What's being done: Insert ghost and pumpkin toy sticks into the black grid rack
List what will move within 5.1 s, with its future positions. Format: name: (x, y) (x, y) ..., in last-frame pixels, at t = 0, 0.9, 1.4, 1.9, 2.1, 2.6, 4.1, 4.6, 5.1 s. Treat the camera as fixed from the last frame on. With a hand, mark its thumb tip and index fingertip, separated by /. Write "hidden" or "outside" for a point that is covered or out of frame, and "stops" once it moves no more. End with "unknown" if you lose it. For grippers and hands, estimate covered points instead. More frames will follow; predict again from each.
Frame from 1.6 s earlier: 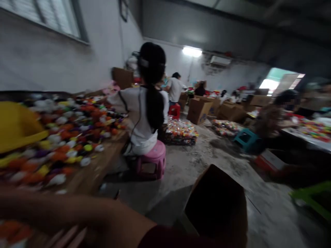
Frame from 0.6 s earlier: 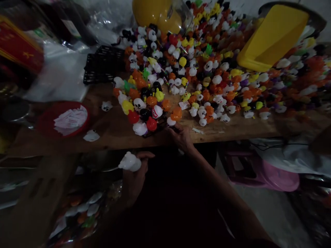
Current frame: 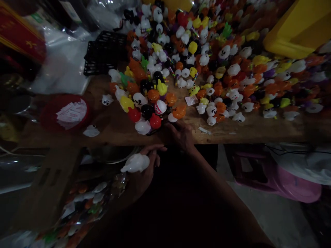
white rabbit toy stick: (136, 163) hidden hidden (168, 137) (168, 136) (167, 140) (147, 179) (148, 141) hidden
white ghost toy stick: hidden hidden hidden hidden (209, 94) (199, 103) (160, 111) (158, 115) (155, 115)
right hand: (167, 122)/(164, 121) (192, 111)/(188, 110) (218, 99)/(211, 104) unknown

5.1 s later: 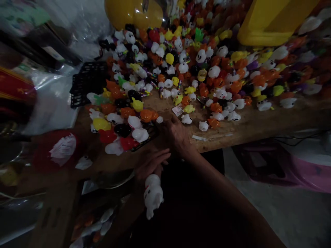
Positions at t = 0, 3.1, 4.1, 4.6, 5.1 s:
white rabbit toy stick: hidden (143, 169) (193, 171) (173, 178) (174, 129)
yellow toy stick: hidden (171, 94) (153, 125) (156, 120) (156, 120)
right hand: (165, 126)/(164, 124) (167, 111)/(168, 111) (157, 141)/(157, 132) (156, 130)/(157, 129) (170, 143)/(172, 138)

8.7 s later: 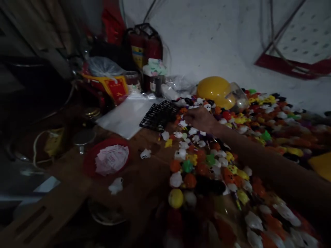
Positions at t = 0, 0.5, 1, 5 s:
clear plastic bag: (127, 116) (127, 116) hidden (196, 132)
left hand: (167, 196)/(165, 183) (117, 160)/(124, 158) (100, 101)/(101, 106) (175, 125)/(172, 127)
right hand: (184, 119)/(181, 122) (128, 114)/(130, 111) unknown

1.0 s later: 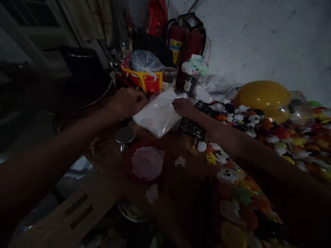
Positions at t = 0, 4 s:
left hand: (146, 102)/(145, 107) (224, 142)/(221, 144)

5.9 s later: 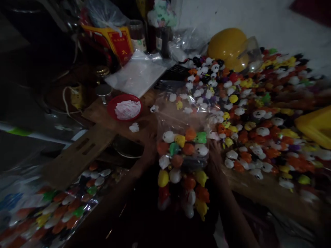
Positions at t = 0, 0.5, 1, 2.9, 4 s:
white ghost toy stick: (188, 209) (190, 225) (192, 213) (225, 188) (196, 174)
yellow toy stick: (202, 208) (202, 229) (202, 217) (237, 177) (204, 162)
black grid rack with toys: (183, 172) (185, 184) (181, 178) (199, 180) (189, 150)
clear plastic bag: (183, 127) (190, 130) (188, 139) (214, 173) (191, 151)

